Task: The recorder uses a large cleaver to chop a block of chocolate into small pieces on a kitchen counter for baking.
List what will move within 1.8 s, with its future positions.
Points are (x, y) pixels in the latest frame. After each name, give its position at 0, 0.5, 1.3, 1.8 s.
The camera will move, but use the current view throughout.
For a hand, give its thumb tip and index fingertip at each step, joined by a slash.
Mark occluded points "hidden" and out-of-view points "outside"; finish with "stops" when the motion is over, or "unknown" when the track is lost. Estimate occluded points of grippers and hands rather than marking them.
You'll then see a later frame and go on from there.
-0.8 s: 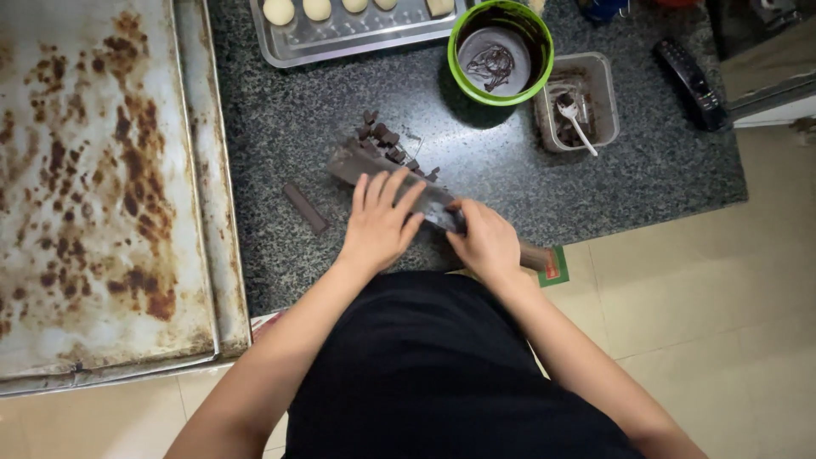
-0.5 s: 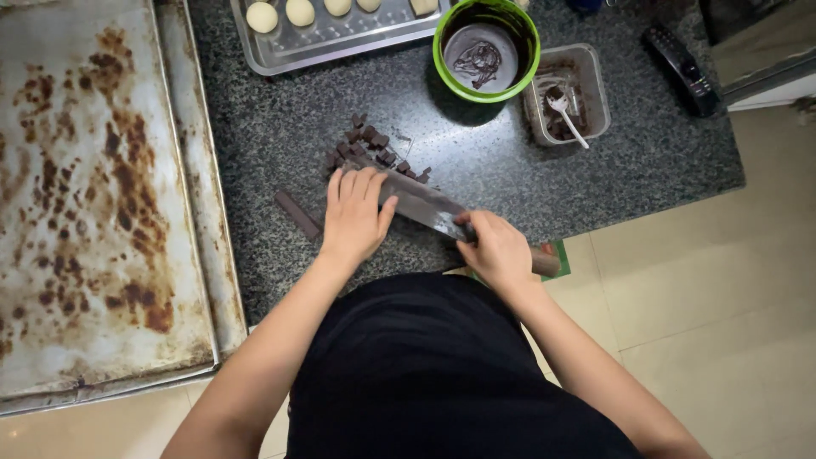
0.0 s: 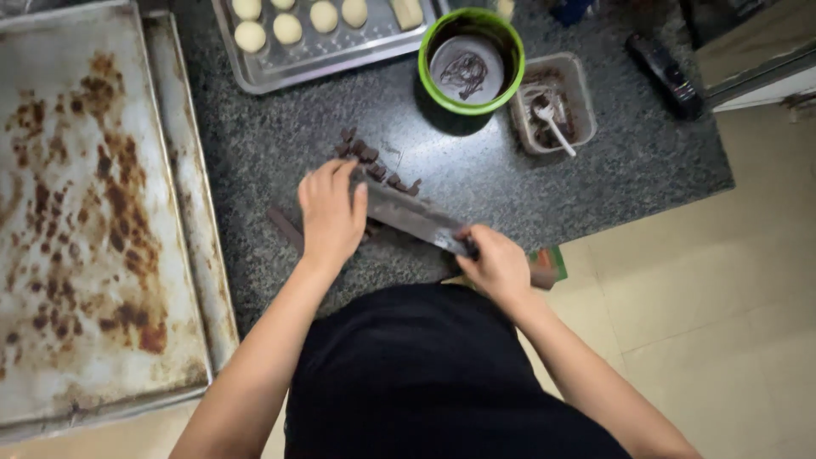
large cleaver with wooden handle: (433, 227) (555, 167) (614, 107) (608, 132)
left hand: (366, 189)/(354, 164) (414, 190)/(402, 159) (430, 188)/(418, 158) (391, 190)/(382, 206)
right hand: (460, 257)/(461, 237) (541, 203)/(551, 194) (594, 144)/(614, 125) (481, 112)/(479, 101)

